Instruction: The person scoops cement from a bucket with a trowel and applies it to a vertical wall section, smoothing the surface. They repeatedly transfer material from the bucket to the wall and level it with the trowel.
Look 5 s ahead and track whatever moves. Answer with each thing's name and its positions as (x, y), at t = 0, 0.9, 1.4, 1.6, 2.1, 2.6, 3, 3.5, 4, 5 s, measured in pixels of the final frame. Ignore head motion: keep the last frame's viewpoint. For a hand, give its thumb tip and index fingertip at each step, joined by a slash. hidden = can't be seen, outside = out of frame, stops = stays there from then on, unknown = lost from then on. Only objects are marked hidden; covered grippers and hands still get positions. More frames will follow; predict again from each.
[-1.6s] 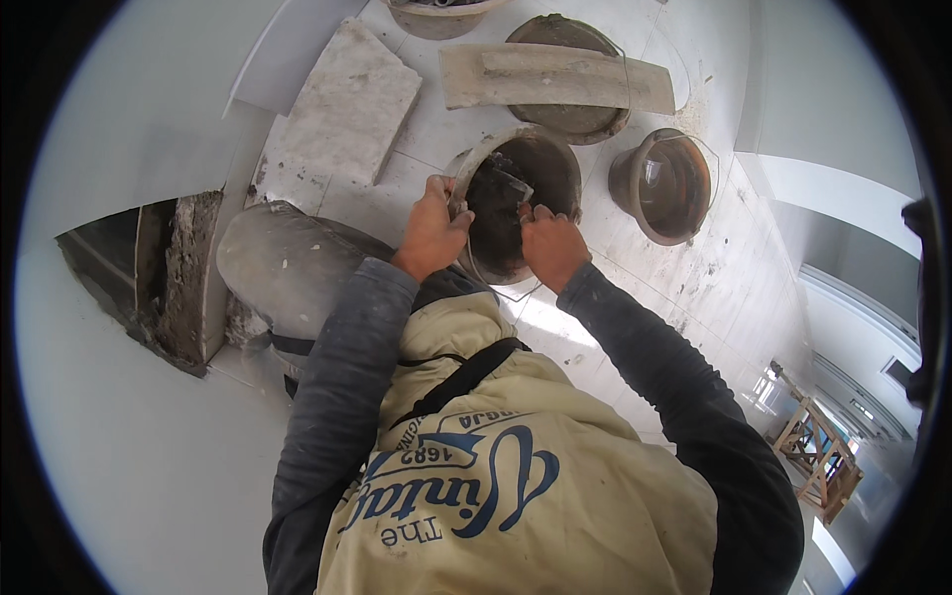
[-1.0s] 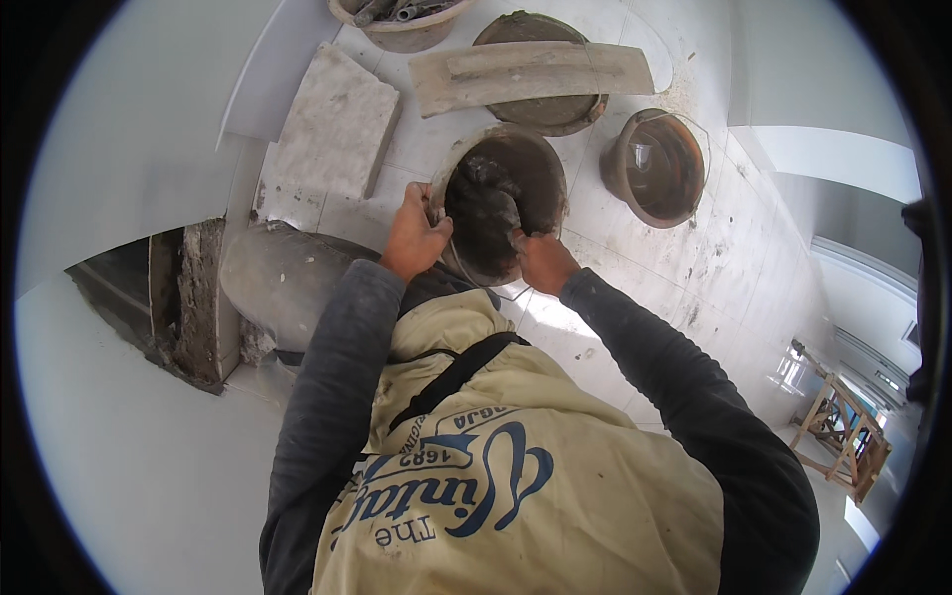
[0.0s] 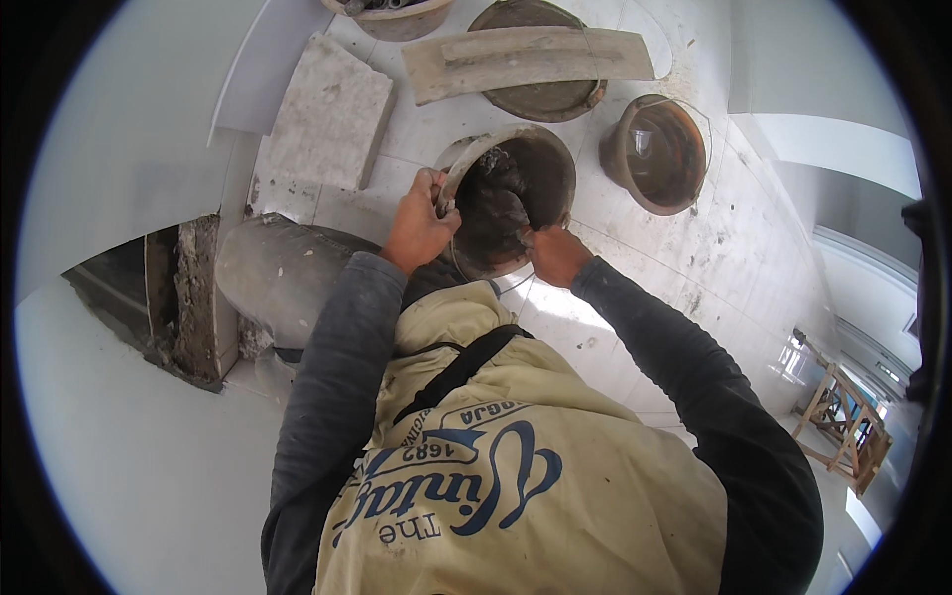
steel trowel with wooden handle: (513, 222) (523, 188) (232, 238) (180, 241) (197, 210) (169, 244) (192, 207) (171, 222) (176, 222) (182, 218)
grey bucket of wet cement: (506, 199) (481, 177) (462, 172) stops
left hand: (455, 208)/(446, 184) (396, 162)/(385, 154) (239, 367)/(231, 361) (286, 378)/(278, 374) (295, 376)/(288, 371) stops
right hand: (539, 253)/(530, 238) (574, 230)/(562, 203) (271, 232)/(253, 223) (212, 243)/(194, 227) (217, 221)/(220, 202) (190, 243)/(194, 228) (212, 221)/(216, 207) (195, 234)/(198, 220) (195, 224)/(195, 214) (197, 219)/(199, 209)

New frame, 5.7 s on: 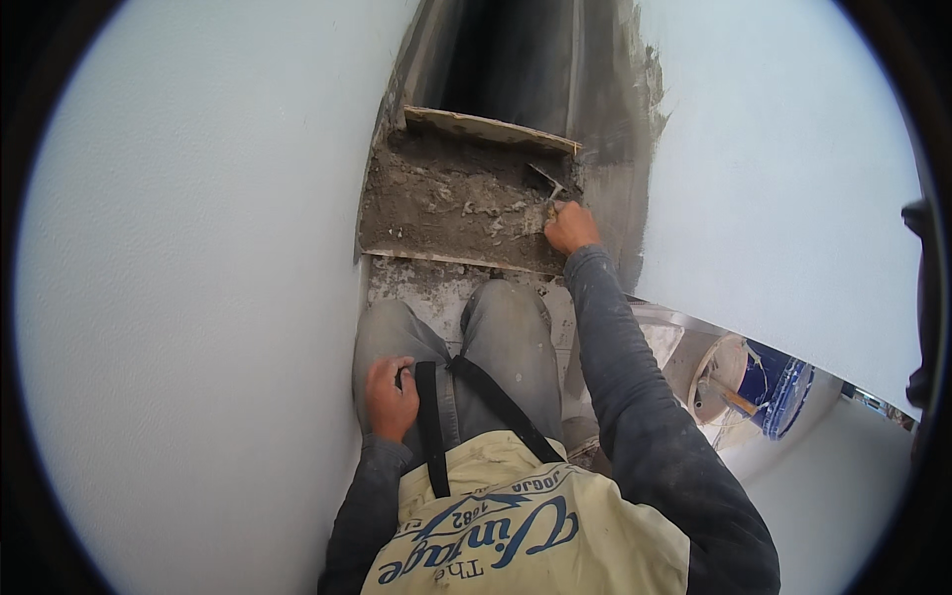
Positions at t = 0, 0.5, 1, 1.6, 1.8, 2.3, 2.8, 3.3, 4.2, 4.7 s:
steel trowel with wooden handle: (553, 184) (552, 178) (549, 187) (523, 171) (520, 182) (546, 188) (556, 200) (495, 167) (477, 204) (488, 198)
right hand: (552, 224)/(557, 214) (550, 227)/(551, 213) (539, 228)/(546, 216) (515, 208)/(522, 200) (526, 229)/(530, 217) (546, 233)/(552, 224) (555, 236)/(559, 230) (505, 217)/(504, 197) (499, 215)/(489, 229) (502, 252)/(505, 238)

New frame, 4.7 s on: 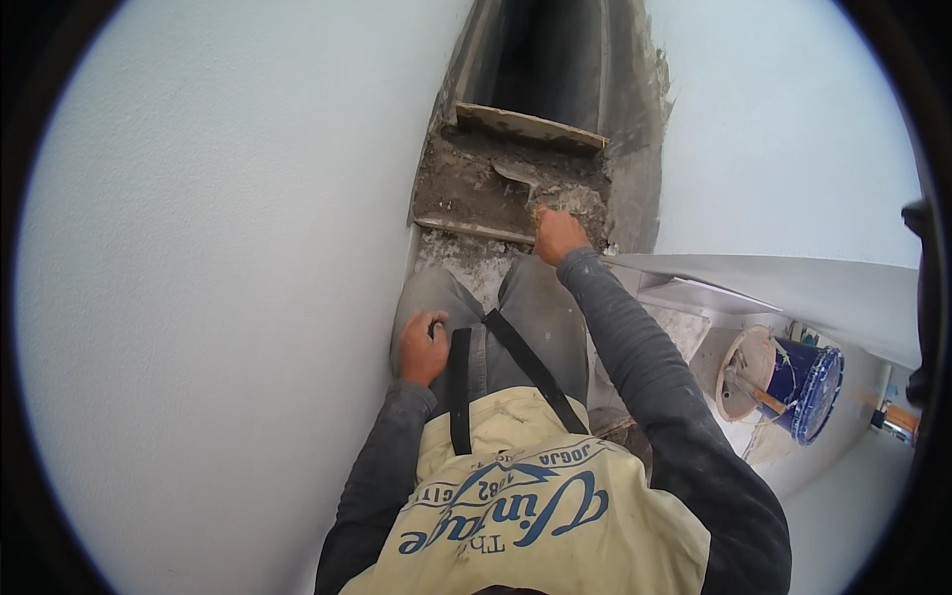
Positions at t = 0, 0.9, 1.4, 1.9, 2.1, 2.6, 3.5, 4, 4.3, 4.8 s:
steel trowel with wooden handle: (527, 181) (520, 213) (531, 203) (552, 215) (585, 208) (582, 202) (509, 184) (509, 174) (524, 154) (539, 138)
left hand: (438, 326)/(442, 318) (429, 350)/(432, 339) stops
right hand: (539, 229)/(542, 218) (532, 239)/(535, 234) (544, 230)/(539, 233) (571, 233)/(560, 240) (595, 223)/(581, 229) (591, 235)/(572, 234) (507, 207)/(515, 203) (511, 204)/(518, 199) (511, 194)/(515, 199) (507, 193)/(515, 187)

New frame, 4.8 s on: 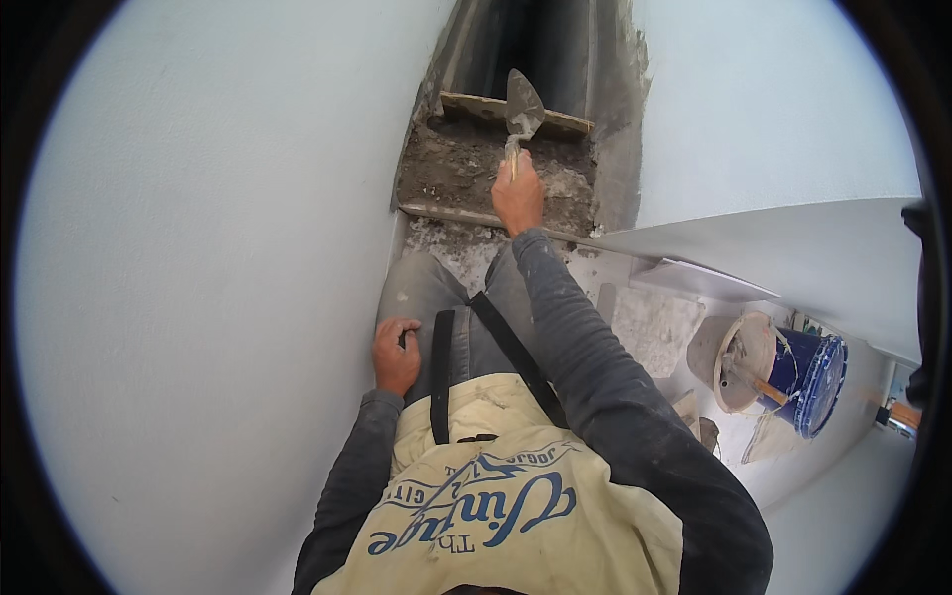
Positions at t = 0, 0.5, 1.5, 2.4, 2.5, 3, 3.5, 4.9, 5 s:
steel trowel with wooden handle: (521, 122) (487, 156) (527, 119) (519, 218) (523, 228) (526, 245) (545, 208) (512, 180) (499, 185)
left hand: (409, 333)/(414, 326) (409, 332)/(414, 325) (409, 331)/(414, 326) (428, 207)/(428, 196) (425, 184)/(425, 172) (423, 188)/(420, 176) (469, 59)/(459, 39) (411, 296)/(410, 286) (412, 299)/(410, 291)
right hand: (490, 177)/(499, 172) (494, 172)/(507, 168) (487, 165)/(495, 168) (519, 250)/(528, 245) (534, 289)/(541, 271) (540, 310)/(547, 291) (552, 257)/(560, 238) (522, 219)/(526, 228) (508, 216)/(515, 217)

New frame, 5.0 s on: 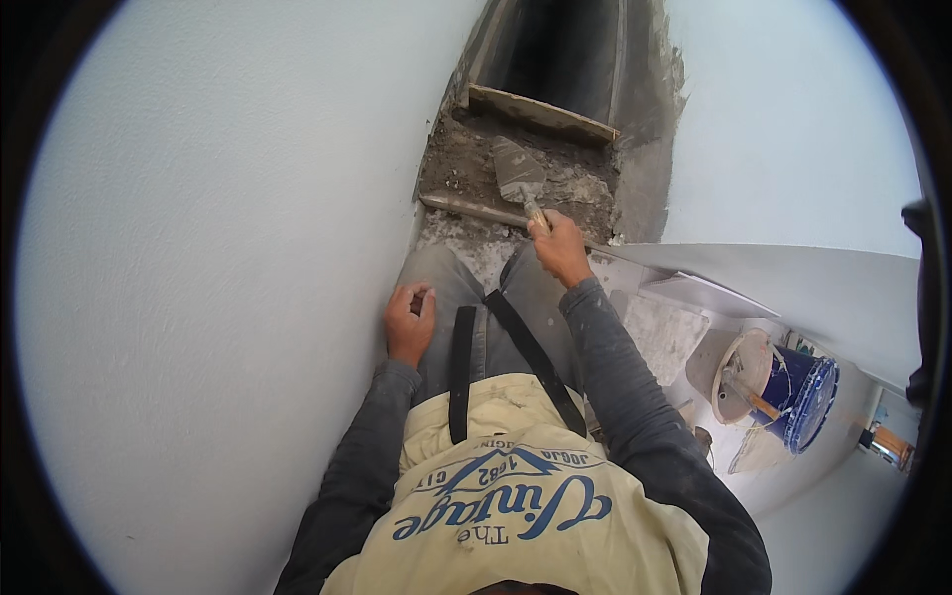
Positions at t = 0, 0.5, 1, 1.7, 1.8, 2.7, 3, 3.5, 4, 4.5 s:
steel trowel with wooden handle: (524, 184) (481, 123) (481, 77) (471, 92) (468, 123) (461, 103) (471, 91) (463, 114) (456, 129) (463, 130)
left hand: (428, 294)/(427, 285) (444, 307)/(441, 301) stops
right hand: (531, 217)/(537, 218) (500, 159)/(502, 158) (478, 127)/(490, 123) (479, 136)/(490, 136) (483, 138)/(494, 139) (467, 147)/(481, 141) (485, 131)/(498, 124) (476, 141)/(488, 136) (464, 165)/(477, 160) (473, 175)/(485, 167)

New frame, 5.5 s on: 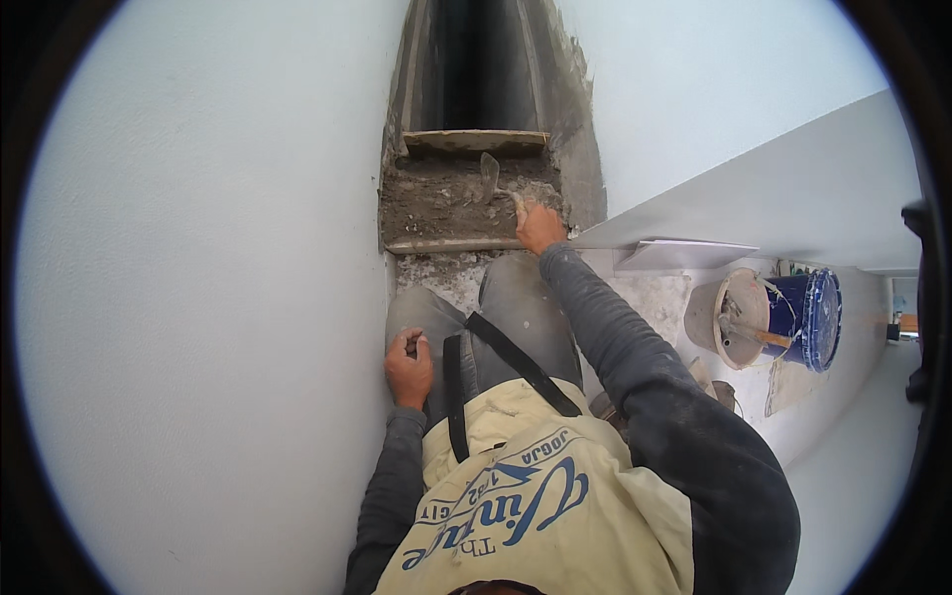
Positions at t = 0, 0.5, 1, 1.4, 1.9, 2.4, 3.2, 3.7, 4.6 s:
steel trowel with wooden handle: (494, 184) (536, 165) (540, 201) (535, 220) (667, 375) (647, 448) (615, 458) (611, 462) (556, 208)
grey bucket of wet cement: (607, 412) (607, 412) (607, 412) (607, 412) (607, 412) (607, 412) (628, 451) (631, 443) (624, 421)
left hand: (421, 336)/(419, 330) (417, 333)/(415, 326) (421, 333)/(419, 328) (419, 327)/(415, 322) (429, 252)/(425, 251) (624, 375)/(626, 357) (620, 432)/(628, 421) (625, 424)/(633, 413) (421, 322)/(423, 301)
right hand: (516, 211)/(525, 203) (542, 207)/(544, 212) (558, 239)/(570, 239) (554, 229)/(553, 223) (669, 427)/(682, 410) (643, 477)/(646, 469) (604, 485)/(603, 483) (616, 481)/(617, 487) (563, 262)/(567, 235)

